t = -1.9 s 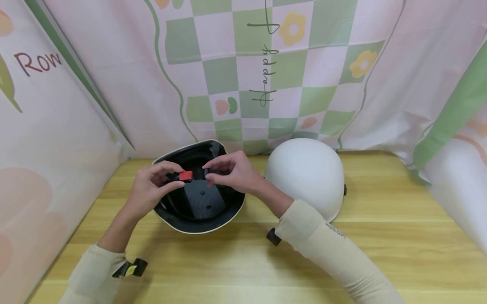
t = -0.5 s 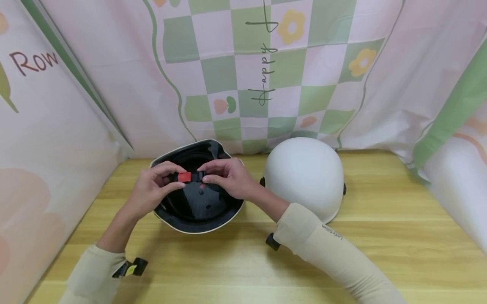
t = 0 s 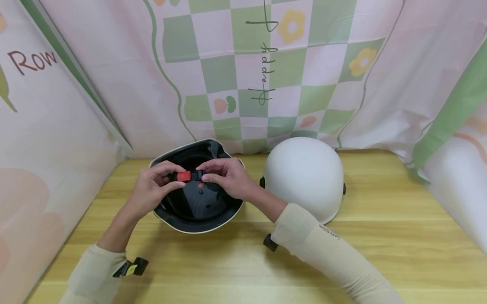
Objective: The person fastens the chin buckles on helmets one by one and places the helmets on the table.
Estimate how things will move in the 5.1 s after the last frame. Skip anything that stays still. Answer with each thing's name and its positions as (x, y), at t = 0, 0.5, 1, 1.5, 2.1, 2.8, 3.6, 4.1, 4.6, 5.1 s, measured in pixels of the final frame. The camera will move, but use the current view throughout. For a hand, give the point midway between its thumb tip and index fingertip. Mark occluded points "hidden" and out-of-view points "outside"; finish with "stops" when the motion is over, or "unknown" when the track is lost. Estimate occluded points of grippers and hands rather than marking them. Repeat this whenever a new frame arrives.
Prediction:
left hand: (195, 180) (194, 180) (195, 179) (196, 180) (196, 181) (185, 182) (177, 171) (159, 167) stops
right hand: (210, 174) (208, 175) (208, 174) (206, 176) (205, 178) (216, 173) (222, 168) (237, 152) (242, 155) (242, 159)

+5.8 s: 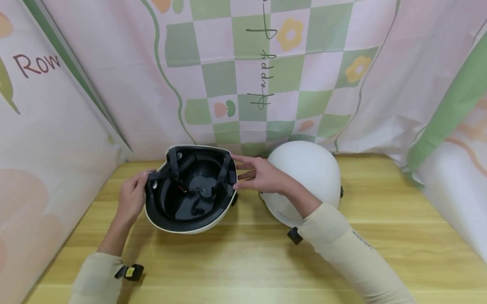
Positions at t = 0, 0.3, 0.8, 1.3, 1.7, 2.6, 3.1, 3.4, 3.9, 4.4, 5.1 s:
white helmet with black lining: (191, 188) (190, 190) (188, 189) (187, 190) (188, 190) (188, 189) (189, 190) (186, 192) (185, 197) (188, 199) (188, 200)
right hand: (242, 170) (240, 170) (240, 171) (239, 173) (241, 174) (243, 177) (240, 187) (240, 194) (239, 199) (227, 162) (197, 159)

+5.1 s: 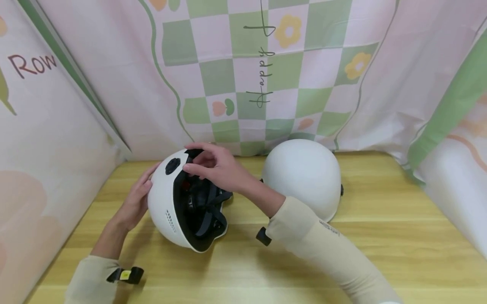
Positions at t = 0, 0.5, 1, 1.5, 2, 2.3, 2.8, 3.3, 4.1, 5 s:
white helmet with black lining: (187, 200) (187, 202) (187, 202) (189, 201) (189, 198) (187, 196) (189, 190) (191, 187) stops
right hand: (195, 158) (187, 162) (187, 163) (191, 161) (198, 156) (208, 152) (228, 149) (235, 153) (240, 156) (241, 154)

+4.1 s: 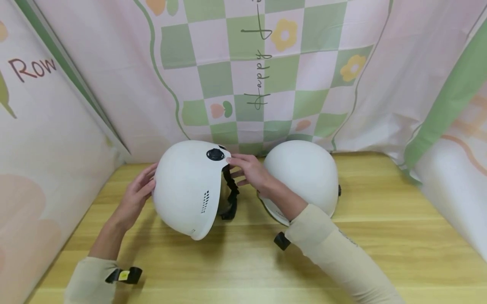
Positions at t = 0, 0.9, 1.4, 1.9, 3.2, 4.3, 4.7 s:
white helmet with black lining: (189, 187) (192, 187) (198, 189) (203, 190) (206, 194) (203, 193) (203, 192)
left hand: (168, 171) (168, 172) (172, 174) (174, 175) (182, 184) (182, 180) (182, 179)
right hand: (238, 157) (240, 156) (246, 163) (246, 165) (238, 171) (236, 173) (235, 173)

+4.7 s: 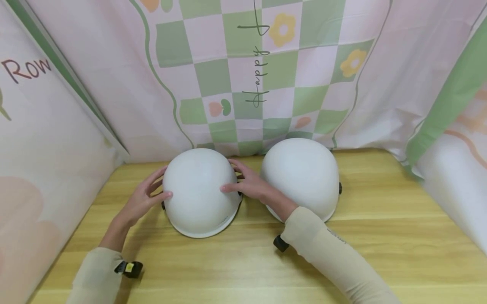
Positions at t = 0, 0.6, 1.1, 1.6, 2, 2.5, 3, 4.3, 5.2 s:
left hand: (180, 179) (179, 177) (178, 177) (182, 175) (192, 166) (213, 164) (232, 168) (268, 178) (279, 177)
right hand: (234, 172) (234, 170) (233, 170) (239, 169) (248, 165) (262, 161) (283, 157) (337, 153) (345, 169)

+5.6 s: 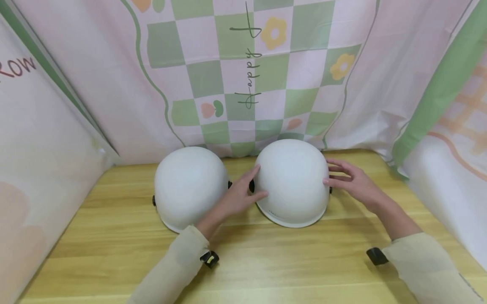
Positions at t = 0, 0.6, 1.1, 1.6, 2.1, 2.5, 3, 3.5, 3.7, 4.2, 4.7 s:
white helmet with black lining: (291, 182) (292, 182) (292, 182) (291, 182) (293, 181) (292, 179) (290, 178) (288, 177) (288, 176) (291, 173) (293, 172)
left hand: (273, 177) (272, 175) (273, 174) (273, 174) (275, 171) (276, 169) (276, 169) (275, 166) (274, 164) (274, 159) (274, 154)

